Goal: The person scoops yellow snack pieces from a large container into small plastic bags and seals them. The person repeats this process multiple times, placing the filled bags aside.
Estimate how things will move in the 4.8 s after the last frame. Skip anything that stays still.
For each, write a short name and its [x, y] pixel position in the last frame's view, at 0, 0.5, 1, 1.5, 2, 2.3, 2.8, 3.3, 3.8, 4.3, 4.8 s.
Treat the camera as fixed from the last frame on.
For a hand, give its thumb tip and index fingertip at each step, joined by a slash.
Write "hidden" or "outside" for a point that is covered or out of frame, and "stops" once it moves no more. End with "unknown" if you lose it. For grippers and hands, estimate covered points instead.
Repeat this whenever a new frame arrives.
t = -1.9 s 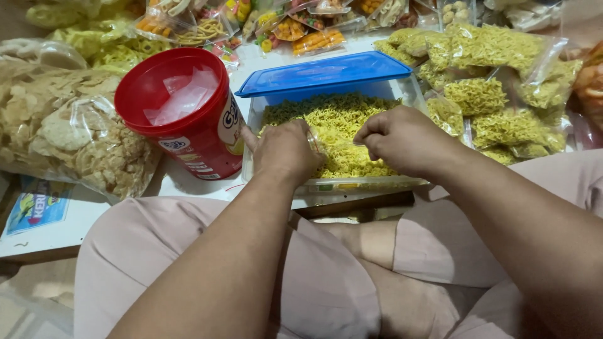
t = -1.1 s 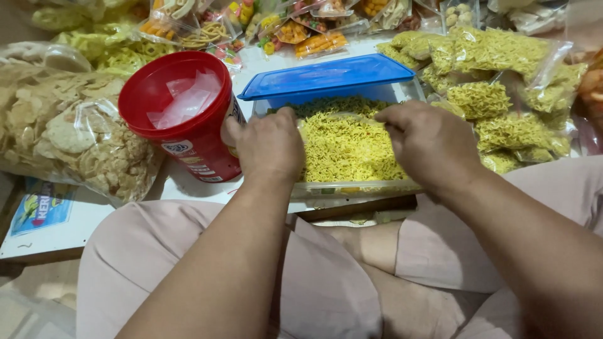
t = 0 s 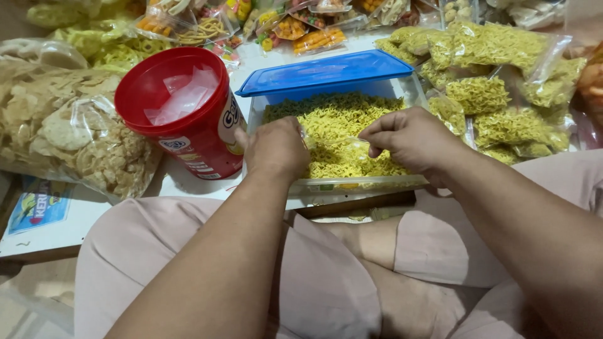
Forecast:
clear plastic spoon: [347, 141] [333, 135] [361, 94] [367, 140] [349, 149] [348, 136] [329, 133] [371, 115] [375, 158] hidden hidden
small clear zip bag: [305, 139] [316, 138] [293, 128] [280, 123] [290, 125] [308, 136] [318, 136] [302, 142] [308, 149] [357, 152] [357, 160]
left hand: [298, 149]/[300, 141] [324, 151]/[314, 126] [301, 93]/[284, 91] [289, 111]/[280, 102] [286, 131]/[280, 118] [302, 144]/[300, 126] [324, 146]/[315, 125] [306, 109]/[298, 100] [314, 125]/[312, 104] [348, 139]/[346, 123] [357, 138]/[359, 132]
right hand: [369, 135]/[362, 135] [353, 130]/[340, 134] [395, 106]/[382, 100] [390, 139]/[379, 135] [368, 145]/[360, 146] [372, 134]/[362, 133] [350, 132]/[338, 131] [399, 127]/[389, 121] [397, 162]/[390, 161] [379, 133]/[370, 124] [365, 141]/[359, 131]

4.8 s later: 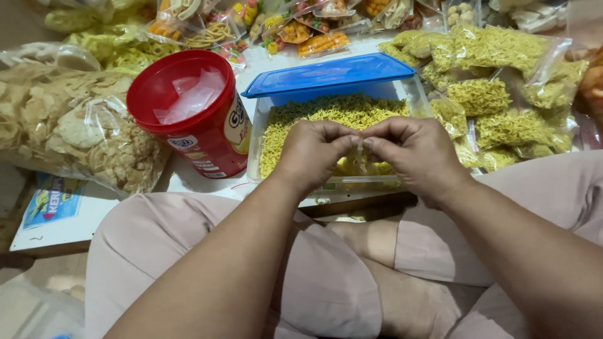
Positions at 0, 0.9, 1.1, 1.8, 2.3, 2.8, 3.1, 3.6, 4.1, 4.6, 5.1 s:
small clear zip bag: [358, 160] [356, 145] [356, 145] [355, 144] [353, 150] [355, 156] [356, 157] [352, 133] [346, 119] [347, 118] [351, 131]
left hand: [359, 139]/[360, 133] [348, 129]/[350, 125] [346, 129]/[351, 126] [342, 127]/[346, 124] [356, 139]/[353, 127] [350, 137]/[354, 136] [349, 139]/[354, 138] [341, 120]/[344, 119] [326, 102]/[323, 107] [358, 107]/[347, 121] [337, 91]/[327, 120]
right hand: [365, 142]/[360, 132] [367, 126]/[366, 118] [365, 126]/[365, 117] [367, 127]/[368, 117] [361, 135]/[363, 129] [360, 137]/[361, 132] [360, 135]/[359, 133] [365, 120]/[361, 109] [358, 127]/[356, 132] [368, 134]/[369, 143] [361, 141]/[367, 152]

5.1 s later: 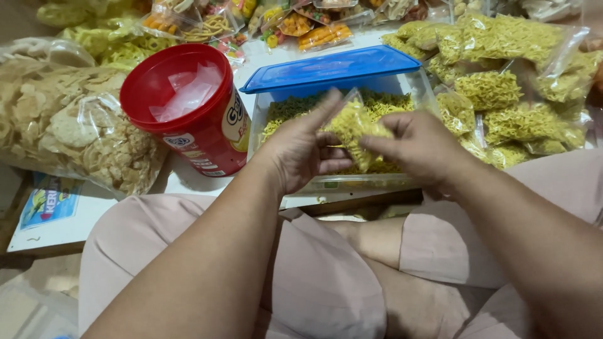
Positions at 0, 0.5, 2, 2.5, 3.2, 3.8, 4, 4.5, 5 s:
bunch of empty clear plastic bags: [188, 93] [188, 93] [188, 93] [167, 69] [157, 63] [172, 54] [174, 51] [191, 88] [191, 88]
left hand: [342, 85]/[331, 116] [359, 123]/[342, 131] [247, 91]/[196, 103] [135, 71]/[127, 58] [127, 90]/[91, 37] [152, 71]/[152, 60] [163, 62]/[153, 67] [139, 47]/[131, 77] [167, 74]/[141, 68]
right hand: [367, 137]/[373, 149] [355, 135]/[365, 142] [379, 158]/[380, 157] stops

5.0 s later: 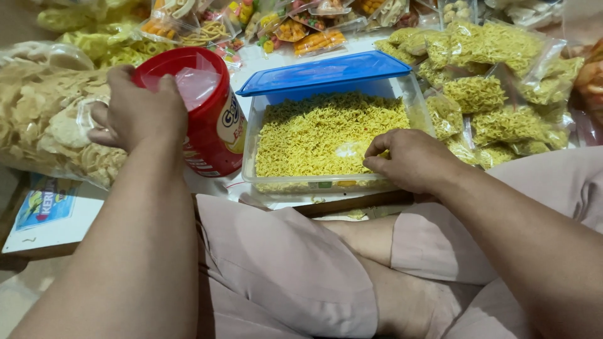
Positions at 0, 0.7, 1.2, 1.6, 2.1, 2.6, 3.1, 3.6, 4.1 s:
clear plastic spoon: [363, 153] [363, 153] [363, 153] [363, 153] [363, 153] [363, 153] [363, 153] [365, 157] [378, 144]
small clear zip bag: [155, 85] [228, 46] [345, 131] [335, 114] [352, 131] [345, 138] [314, 123] [307, 142] [297, 134]
left hand: [162, 79]/[137, 73] [237, 93]/[242, 38] [339, 143]/[329, 119] [349, 135]/[350, 134] [348, 136]/[345, 140] [355, 156]/[340, 116] [322, 144]/[303, 116] [333, 159]/[299, 136] [308, 153]/[285, 128]
right hand: [365, 160]/[368, 163] [366, 158]/[366, 144] [367, 134]/[359, 129] [364, 140]/[360, 120] [366, 133]/[359, 115] [357, 149]/[350, 154] [375, 134]/[371, 119] [389, 160]/[379, 155] [399, 146]/[399, 152]

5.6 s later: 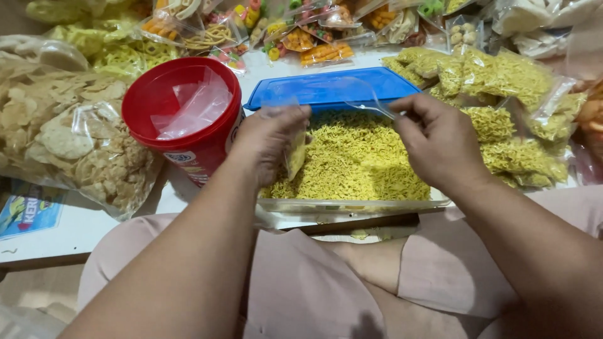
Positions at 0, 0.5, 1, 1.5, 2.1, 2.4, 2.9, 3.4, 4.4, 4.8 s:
clear plastic spoon: [369, 104] [362, 147] [349, 156] [330, 149] [384, 122] [373, 145] [365, 171] [358, 171] [326, 133] [368, 142]
small clear zip bag: [295, 146] [284, 130] [298, 140] [309, 143] [305, 156] [278, 123] [274, 141] [292, 141] [299, 136] [291, 140]
left hand: [319, 110]/[304, 114] [306, 127]/[284, 114] [293, 152]/[284, 131] [303, 163]/[300, 135] [324, 142]/[307, 128] [285, 93]/[277, 98] [299, 124]/[278, 104] [295, 156]/[286, 135] [317, 150]/[300, 131] [296, 111]/[275, 107]
right hand: [394, 122]/[386, 111] [383, 151]/[368, 149] [374, 162]/[365, 158] [361, 149]/[348, 148] [414, 151]/[402, 137] [403, 166]/[389, 155] [388, 179]/[377, 176] [386, 172]/[376, 169] [362, 139]/[340, 130] [405, 170]/[389, 155]

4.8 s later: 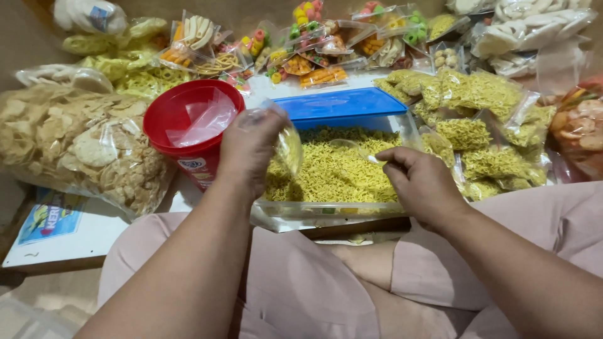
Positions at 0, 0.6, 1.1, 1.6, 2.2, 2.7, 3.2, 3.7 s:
clear plastic spoon: [356, 150] [357, 184] [349, 166] [322, 150] [368, 146] [361, 183] [354, 163] [328, 151]
small clear zip bag: [287, 146] [287, 145] [296, 152] [305, 153] [287, 158] [289, 162] [301, 155] [308, 156]
left hand: [292, 122]/[274, 119] [297, 153]/[284, 137] [299, 162]/[285, 143] [314, 165]/[304, 142] [301, 133]/[289, 119] [307, 152]/[300, 137] [307, 164]/[300, 144] [311, 168]/[304, 139]
right hand: [390, 174]/[376, 161] [374, 188]/[368, 188] [374, 168]/[365, 168] [347, 152]/[335, 149] [394, 162]/[382, 152] [378, 186]/[370, 186] [381, 165]/[370, 164] [353, 151]/[341, 153]

